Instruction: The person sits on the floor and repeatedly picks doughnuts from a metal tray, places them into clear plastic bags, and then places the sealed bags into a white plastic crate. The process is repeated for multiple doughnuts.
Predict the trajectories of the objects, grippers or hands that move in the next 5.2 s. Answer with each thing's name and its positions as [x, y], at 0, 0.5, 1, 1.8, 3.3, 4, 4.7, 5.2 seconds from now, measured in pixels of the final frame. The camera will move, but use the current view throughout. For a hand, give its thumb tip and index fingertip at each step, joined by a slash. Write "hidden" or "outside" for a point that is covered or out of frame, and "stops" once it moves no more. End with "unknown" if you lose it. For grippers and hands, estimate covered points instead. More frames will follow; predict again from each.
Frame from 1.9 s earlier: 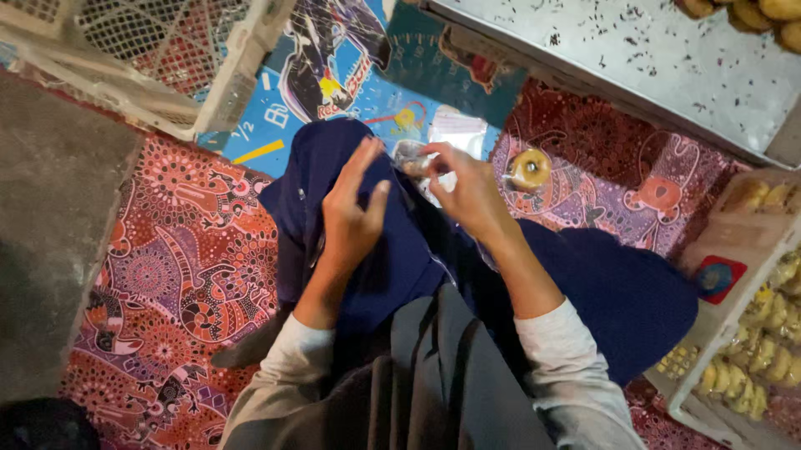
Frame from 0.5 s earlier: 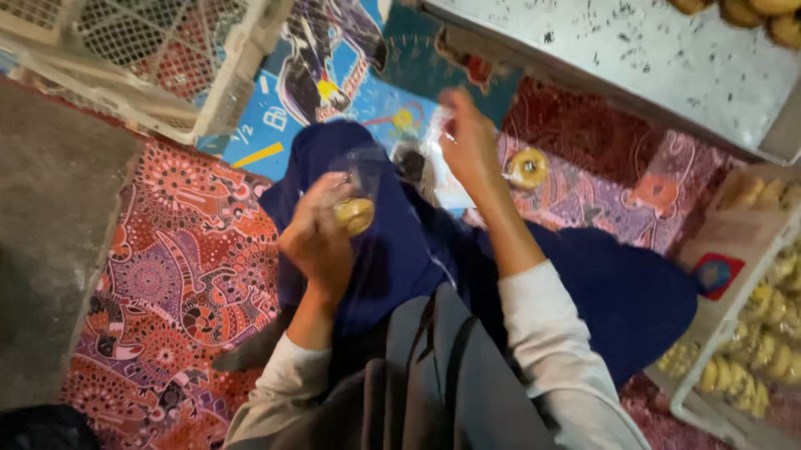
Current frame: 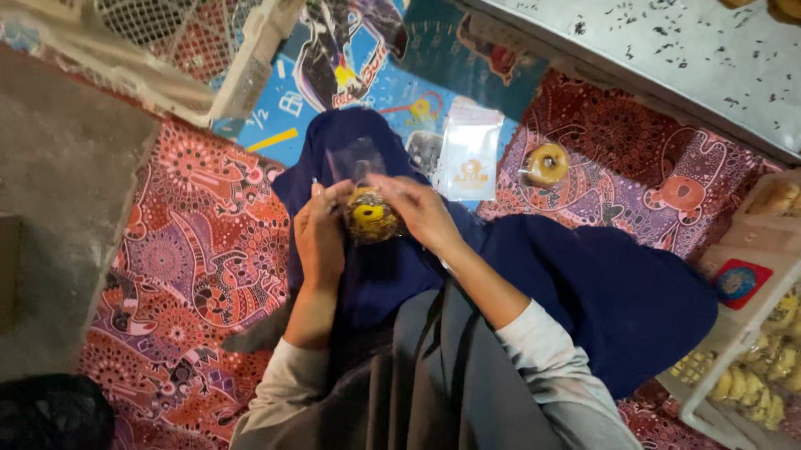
bagged doughnut: [547, 164] [547, 164] [553, 170] [678, 227] [731, 379] hidden hidden hidden
bagged doughnut: [370, 215] [374, 199] [554, 155] [608, 208] [713, 365] hidden hidden hidden
clear plastic bag with yellow logo: hidden hidden hidden hidden hidden [465, 109] [516, 184] [572, 212]
left hand: [321, 189]/[348, 183] [347, 201]/[350, 213] [544, 158]/[526, 152] [590, 239]/[635, 187] [425, 68]/[379, 39] [461, 101]/[460, 91] [531, 127]/[545, 135] [591, 179]/[594, 164]
right hand: [385, 193]/[375, 181] [403, 192]/[407, 200] [574, 155]/[575, 156] [633, 188]/[594, 177] [737, 335]/[730, 340] outside outside [599, 203]/[606, 176]

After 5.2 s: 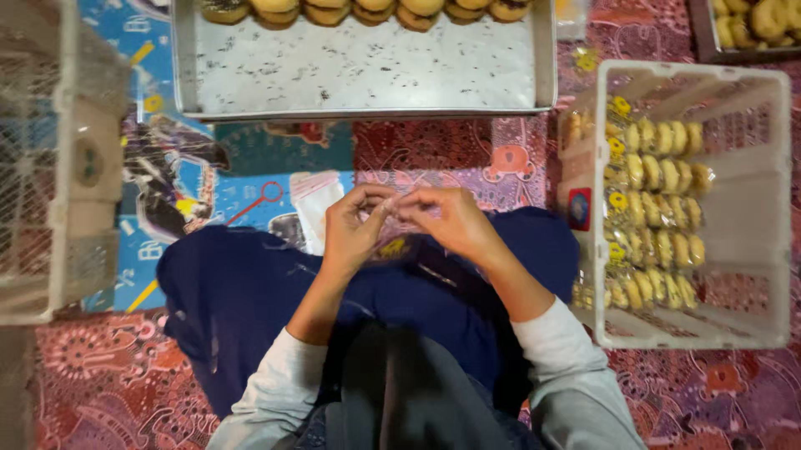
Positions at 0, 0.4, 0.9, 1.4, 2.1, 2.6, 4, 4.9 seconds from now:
chocolate sprinkle doughnut: [275, 4] [275, 4] [275, 4] [283, 0] [235, 213] [204, 256] [231, 342] [344, 228]
clear plastic bag with yellow logo: [393, 238] [348, 241] [258, 158] [183, 186] [211, 200] [196, 257] [221, 333] [343, 229]
left hand: [391, 206]/[388, 194] [345, 210]/[341, 206] [292, 206]/[268, 181] [172, 181]/[193, 171] [185, 200]/[201, 167] [268, 283]/[238, 261] [177, 352]/[166, 327] [317, 234]/[306, 235]
right hand: [406, 222]/[405, 198] [369, 211]/[365, 206] [312, 204]/[295, 173] [306, 18]/outside [255, 233]/[252, 188] [261, 251]/[246, 220] [266, 307]/[255, 298] [355, 215]/[354, 203]

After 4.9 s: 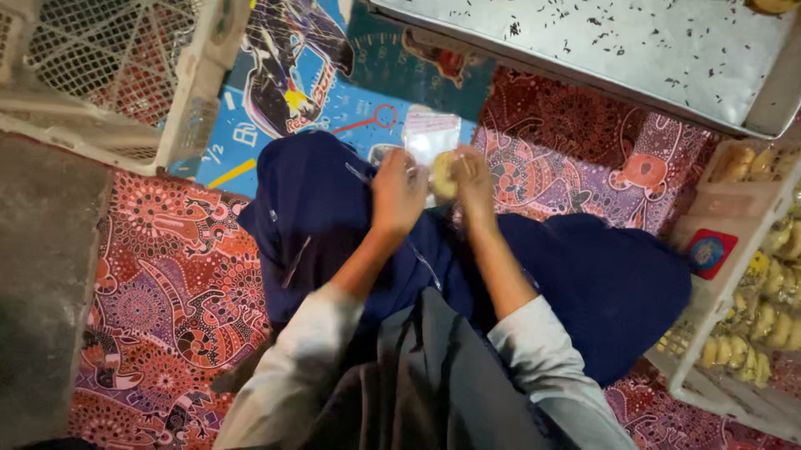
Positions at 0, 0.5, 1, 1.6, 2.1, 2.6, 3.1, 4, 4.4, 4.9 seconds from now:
chocolate sprinkle doughnut: [446, 175] [469, 180] [493, 184] stops
clear plastic bag with yellow logo: [444, 175] [468, 180] [493, 184] stops
chocolate sprinkle doughnut: hidden hidden hidden hidden outside [347, 101] [337, 181] [322, 243] [337, 260] [338, 227]
clear plastic bag with yellow logo: hidden [450, 142] [414, 130] [341, 79] [296, 59] [322, 81] [324, 185] [311, 234] [335, 258] [335, 218]
left hand: [420, 171]/[410, 168] [443, 150]/[442, 139] [407, 120]/[401, 104] [365, 105]/[345, 76] [274, 73]/[297, 63] [290, 85]/[322, 46] [379, 221]/[365, 198] [305, 217]/[308, 207] [278, 224]/[315, 215] [292, 219]/[301, 207]
right hand: [458, 164]/[458, 151] [453, 129]/[466, 115] [466, 134]/[481, 108] [409, 139]/[399, 118] outside [369, 134]/[384, 80] [397, 193]/[385, 160] [401, 162]/[403, 154] [354, 223]/[335, 213] [359, 194]/[349, 202]

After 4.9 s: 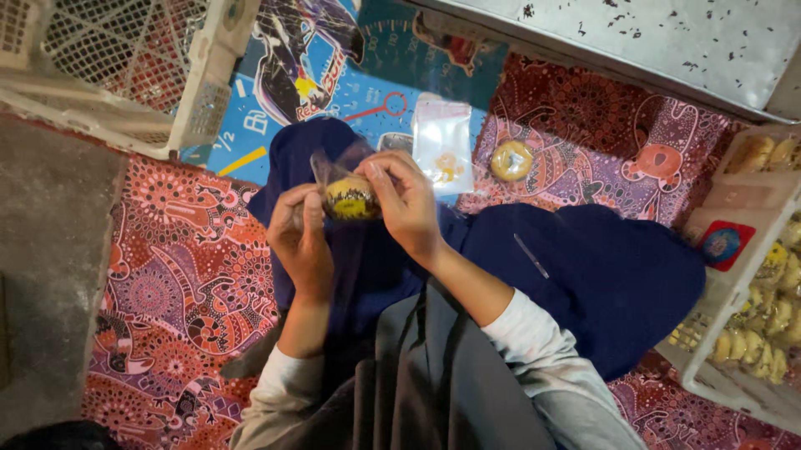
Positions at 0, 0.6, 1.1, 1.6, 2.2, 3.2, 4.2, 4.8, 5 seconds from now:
chocolate sprinkle doughnut: [511, 161] [511, 161] [503, 155] [594, 138] [767, 349] outside outside hidden hidden
clear plastic bag with yellow logo: [511, 161] [511, 161] [503, 155] [594, 138] [767, 349] outside outside hidden hidden
chocolate sprinkle doughnut: [352, 199] [354, 173] [512, 144] [572, 119] [757, 336] [748, 355] stops
clear plastic bag with yellow logo: [348, 189] [353, 172] [512, 144] [572, 119] [757, 336] [748, 355] stops
clear plastic bag with yellow logo: hidden hidden hidden hidden hidden [532, 168] [495, 156] [508, 51] [436, 67]
left hand: [305, 193]/[313, 181] [318, 188]/[322, 191] [491, 137]/[474, 130] [560, 156]/[561, 111] [489, 165]/[506, 145] [536, 146]/[538, 137] [485, 130]/[499, 121] [502, 111]/[484, 63] [413, 39]/[399, 21]
right hand: [373, 167]/[363, 176] [384, 173]/[386, 175] [521, 146]/[523, 144] [640, 115]/[637, 110] [776, 336]/[775, 327] [557, 159]/[559, 150] [533, 134]/[532, 124] [502, 104]/[504, 53] [461, 100]/[453, 78]

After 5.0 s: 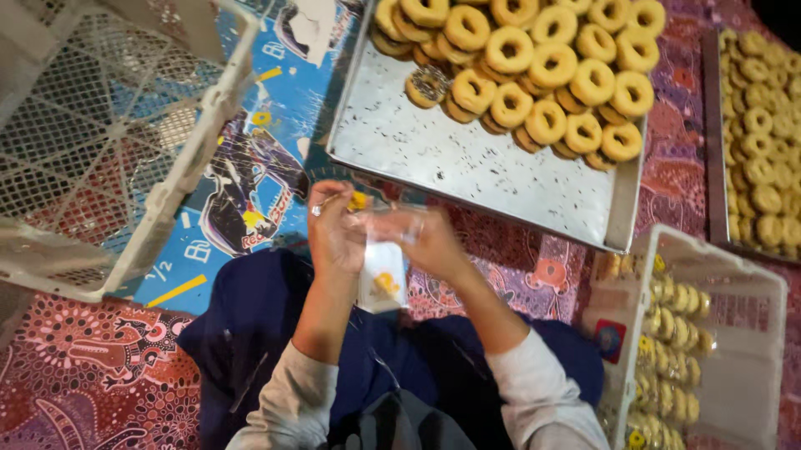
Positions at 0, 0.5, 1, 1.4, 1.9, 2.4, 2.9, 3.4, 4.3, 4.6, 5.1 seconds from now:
chocolate sprinkle doughnut: [427, 86] [419, 89] [333, 214] [323, 272] [284, 346] [282, 345] [296, 334] [283, 343] [299, 341] [288, 307] [422, 250]
clear plastic bag with yellow logo: [360, 206] [303, 186] [325, 193] [324, 256] [296, 323] [288, 322] [301, 319] [288, 330] [298, 323] [287, 299] [419, 249]
left hand: [341, 187]/[331, 173] [265, 182]/[290, 176] [293, 188]/[326, 161] [373, 323]/[342, 283] [257, 315]/[265, 306] [265, 307]/[267, 297] [266, 306]/[267, 301] [267, 312]/[269, 296] [254, 317]/[270, 311] [249, 324]/[254, 328] [391, 250]/[386, 239]
right hand: [381, 230]/[374, 214] [412, 105]/[446, 87] [348, 237]/[360, 192] [350, 281]/[344, 239] [296, 349]/[306, 344] [301, 313]/[294, 302] [316, 292]/[308, 294] [287, 325]/[270, 317] [311, 302]/[303, 303] [325, 296]/[325, 297] [433, 244]/[430, 236]

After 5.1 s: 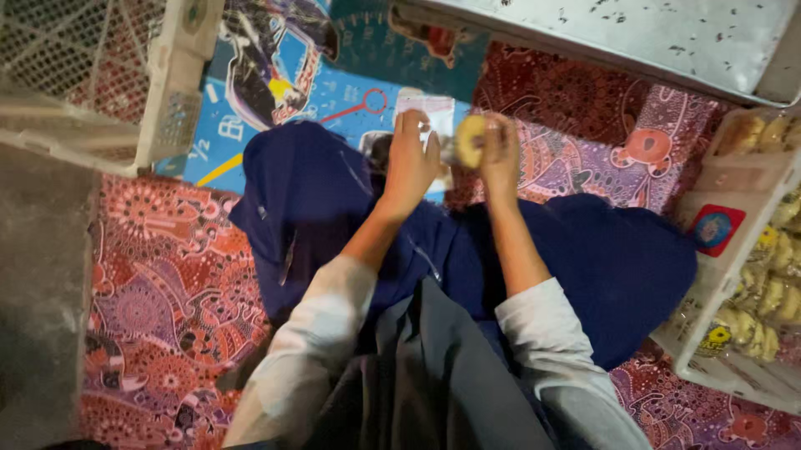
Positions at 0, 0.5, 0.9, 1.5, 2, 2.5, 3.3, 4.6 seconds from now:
chocolate sprinkle doughnut: [472, 140] [477, 149] [480, 157] [486, 167] stops
clear plastic bag with yellow logo: [469, 140] [475, 149] [479, 157] [486, 167] stops
chocolate sprinkle doughnut: outside outside outside outside outside [481, 14] [334, 244] [340, 221]
clear plastic bag with yellow logo: hidden [430, 125] [451, 134] outside outside [487, 4] [320, 249] [336, 222]
left hand: [432, 138]/[424, 124] [435, 130]/[438, 121] [436, 95]/[440, 77] outside outside [471, 62]/[456, 10] [305, 223]/[311, 214] [308, 234]/[311, 241]
right hand: [486, 133]/[484, 123] [443, 110]/[446, 98] [479, 124]/[482, 103] outside outside [476, 67]/outside [316, 255]/[305, 241] [365, 221]/[368, 224]

